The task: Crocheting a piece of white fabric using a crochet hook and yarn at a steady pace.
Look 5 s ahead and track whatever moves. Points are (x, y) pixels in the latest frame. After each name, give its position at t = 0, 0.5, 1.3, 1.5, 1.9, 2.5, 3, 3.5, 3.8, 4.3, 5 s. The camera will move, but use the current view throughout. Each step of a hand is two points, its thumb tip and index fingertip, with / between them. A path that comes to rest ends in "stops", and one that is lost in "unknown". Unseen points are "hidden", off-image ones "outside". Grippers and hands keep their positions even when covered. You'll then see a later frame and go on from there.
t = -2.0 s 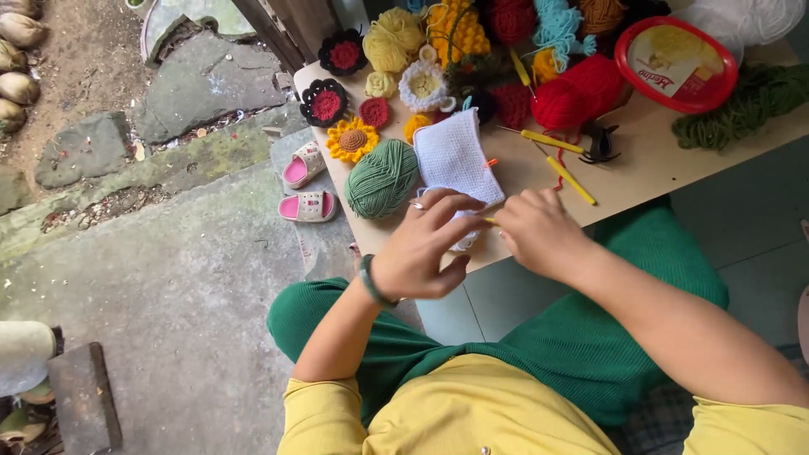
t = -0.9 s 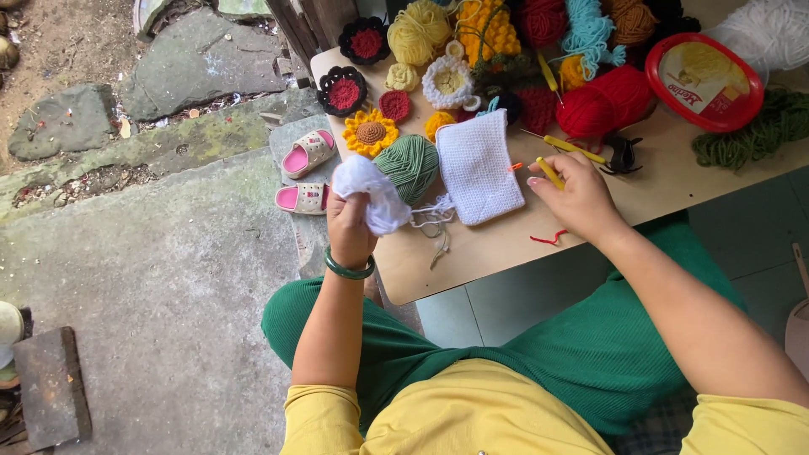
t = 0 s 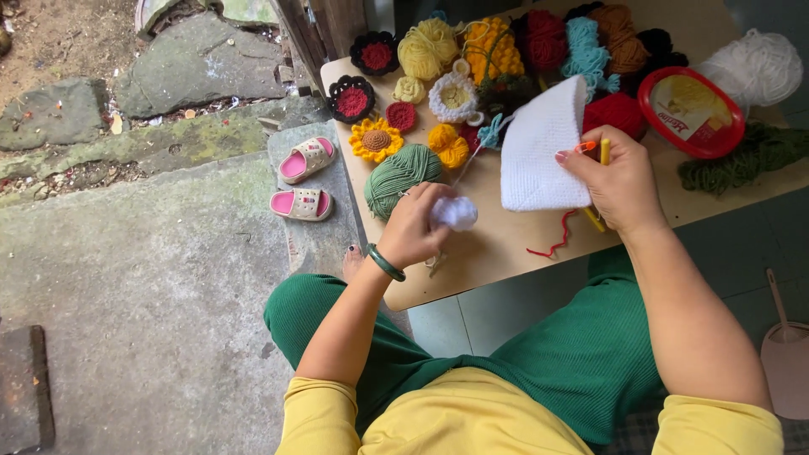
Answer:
white crocheted fabric piece: (544, 152) (514, 176) (482, 210) (483, 211) (486, 209) (509, 178) (480, 181) (506, 228) (513, 247) (506, 264) (500, 284)
small white yarn bundle: (454, 212) (426, 219) stops
yellow crochet hook: (605, 154) (565, 208) (524, 240) (525, 238) (527, 245) (539, 241) (488, 271) (629, 207) (609, 215) (591, 205) (544, 225)
left hand: (442, 230)/(455, 195) (460, 205)/(456, 169) (467, 208)/(469, 196) (468, 215)/(467, 203) (466, 209)/(458, 182) (489, 229)/(478, 200) (472, 190)/(459, 189) (483, 211)/(484, 205) (494, 215)/(494, 214) (500, 233)/(503, 233) (501, 244)/(498, 241)
right hand: (561, 157)/(577, 150) (556, 190)/(548, 189) (524, 211)/(511, 213) (529, 209)/(518, 211) (527, 219)/(517, 217) (537, 211)/(534, 208) (461, 257)/(458, 250) (705, 163)/(591, 195) (568, 214)/(567, 202) (548, 204)/(546, 198) (529, 242)/(517, 245)

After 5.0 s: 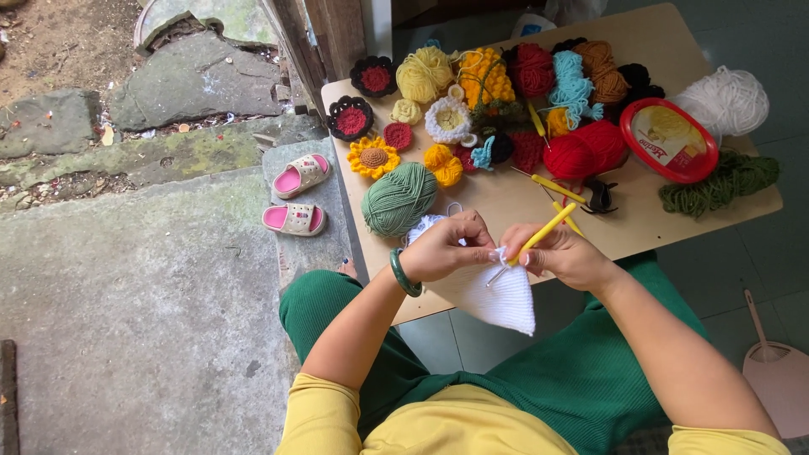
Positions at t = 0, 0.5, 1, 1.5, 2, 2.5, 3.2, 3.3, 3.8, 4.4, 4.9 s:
white crocheted fabric piece: (496, 293) (533, 273) (541, 278) (540, 281) (524, 287) (536, 280) (510, 264) (505, 267) (510, 283) (514, 272) (504, 271)
yellow crochet hook: (536, 239) (570, 220) (555, 213) (547, 220) (525, 228) (537, 219) (546, 215) (546, 221) (569, 259) (580, 247) (571, 254)
orange stitch marker: hidden (505, 237) (498, 243) (478, 260) hidden hidden hidden hidden hidden hidden hidden
left hand: (495, 257)/(492, 253) (481, 232)/(479, 235) (494, 254)/(496, 235) (462, 249)/(472, 249) (496, 272)/(502, 244) (476, 254)/(491, 264) (492, 246)/(489, 189) (491, 243)/(487, 186) (502, 257)/(496, 183) (526, 251)/(510, 172) (513, 258)/(492, 172)
right hand: (522, 256)/(510, 258) (562, 222)/(539, 231) (549, 216)/(529, 230) (543, 226)/(525, 242) (518, 237)/(505, 253) (531, 228)/(515, 243) (524, 226)/(514, 220) (522, 230)/(515, 223) (522, 259)/(522, 247) (556, 245)/(552, 239) (541, 251)/(537, 246)

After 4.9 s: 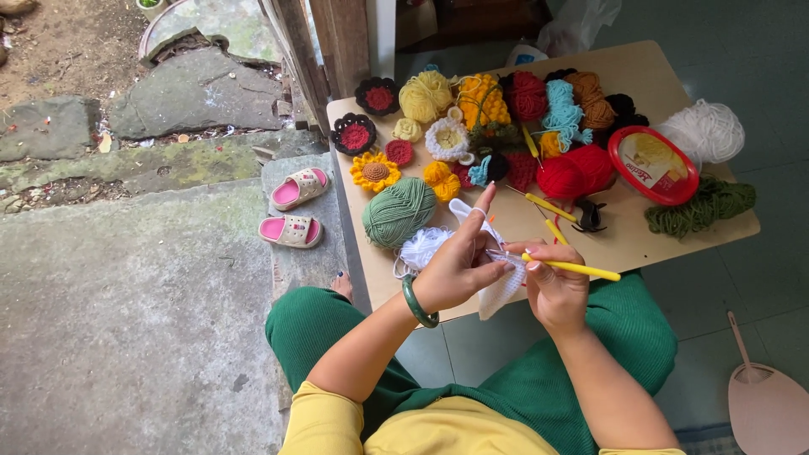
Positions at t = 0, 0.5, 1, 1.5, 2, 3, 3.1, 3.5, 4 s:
white crocheted fabric piece: (501, 281) (508, 295) (504, 298) (499, 276) (511, 280) (521, 265) (521, 268) (505, 309) (509, 293)
yellow crochet hook: (564, 265) (584, 262) (599, 282) (573, 316) (555, 332) (559, 331) (564, 334) (592, 319) (603, 289)
left hand: (510, 268)/(491, 186) (510, 268)/(492, 186) (504, 272)/(494, 193) (500, 265)/(501, 202) (517, 266)/(504, 202) (528, 285)/(491, 204) (524, 289)/(500, 210) (514, 283)/(491, 197) (516, 272)/(501, 193)
right hand: (536, 263)/(532, 257) (559, 261)/(554, 258) (564, 284)/(556, 277) (529, 295)/(537, 287) (521, 289)/(530, 290) (530, 299)/(527, 305) (529, 307)/(529, 309) (558, 312)/(549, 302) (580, 281)/(565, 274)

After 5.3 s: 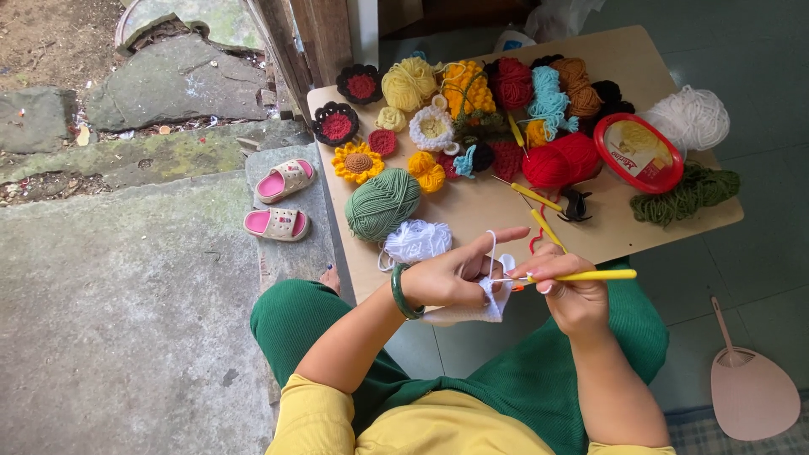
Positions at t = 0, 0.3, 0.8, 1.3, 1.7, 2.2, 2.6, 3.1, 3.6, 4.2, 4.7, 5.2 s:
white crocheted fabric piece: (483, 303) (488, 300) (498, 299) (499, 295) (498, 298) (498, 274) (499, 307) (490, 298) (487, 293) (491, 300) (484, 305) (485, 302)
yellow crochet hook: (575, 276) (570, 269) (570, 260) (581, 258) (590, 280) (557, 335) (548, 326) (584, 302) (553, 318) (569, 296) (579, 288) (578, 276)
left hand: (491, 305)/(529, 230) (503, 293)/(512, 210) (504, 280)/(508, 206) (501, 268)/(505, 206) (500, 270)/(507, 229) (501, 260)/(498, 256) (516, 279)/(507, 218) (499, 273)/(498, 197) (493, 265)/(495, 201) (502, 280)/(500, 209) (497, 292)/(507, 214) (489, 298)/(520, 230)
right hand: (545, 280)/(532, 281) (539, 272)/(528, 265) (552, 260)/(540, 258) (564, 259)/(550, 256) (563, 282)/(548, 273) (515, 297)/(519, 293) (519, 294)/(516, 297) (557, 295)/(537, 284) (518, 289)/(512, 285) (537, 286)/(528, 287) (549, 289)/(537, 283) (559, 281)/(542, 280)

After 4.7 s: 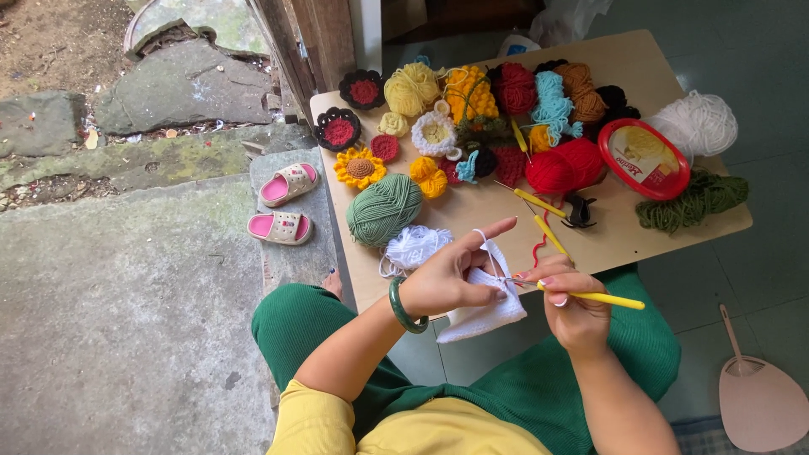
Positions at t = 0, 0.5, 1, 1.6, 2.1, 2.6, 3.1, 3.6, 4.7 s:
white crocheted fabric piece: (487, 312) (488, 309) (498, 301) (494, 312) (500, 279) (508, 310) (502, 304) (490, 302) (483, 310)
yellow crochet hook: (584, 296) (583, 284) (570, 289) (595, 286) (567, 340) (554, 343) (593, 311) (581, 329) (586, 294)
left hand: (500, 300)/(510, 220) (492, 305)/(524, 237) (508, 285)/(510, 223) (498, 281)/(511, 229) (500, 270)/(508, 245) (519, 288)/(518, 237) (503, 281)/(507, 220) (486, 276)/(512, 230) (495, 301)/(525, 237)
right hand: (554, 296)/(541, 290) (563, 288)/(546, 287) (541, 282)/(527, 276) (571, 287)/(552, 284) (523, 307)/(523, 301) (522, 313)/(526, 313) (565, 302)/(546, 291) (536, 306)/(525, 299) (559, 296)/(542, 291)

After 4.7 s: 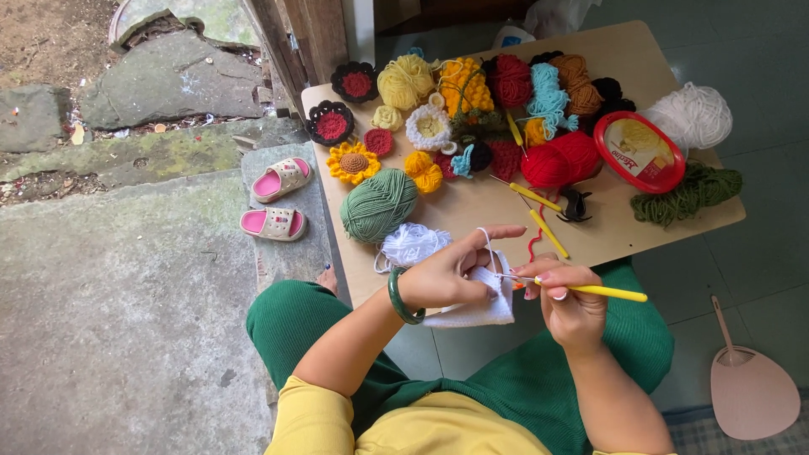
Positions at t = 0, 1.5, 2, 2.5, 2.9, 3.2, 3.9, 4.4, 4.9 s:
white crocheted fabric piece: (480, 305) (501, 307) (506, 308) (502, 296) (508, 309) (495, 314) (497, 306) (480, 314) (475, 321)
yellow crochet hook: (584, 288) (578, 276) (600, 275) (588, 317) (551, 340) (589, 329) (580, 294) (582, 294) (583, 280)
left hand: (492, 296)/(522, 231) (509, 287)/(514, 228) (506, 279)/(521, 235) (499, 271)/(513, 232) (517, 286)/(526, 245) (501, 280)/(511, 228) (509, 286)/(515, 221) (493, 297)/(523, 236) (480, 303)/(535, 262)
right hand: (557, 290)/(540, 285) (559, 274)/(542, 266) (579, 281)/(561, 275) (536, 300)/(530, 290) (521, 308)/(522, 313) (548, 319)/(537, 300) (554, 291)/(542, 281) (557, 298)/(539, 289) (562, 287)/(542, 284)

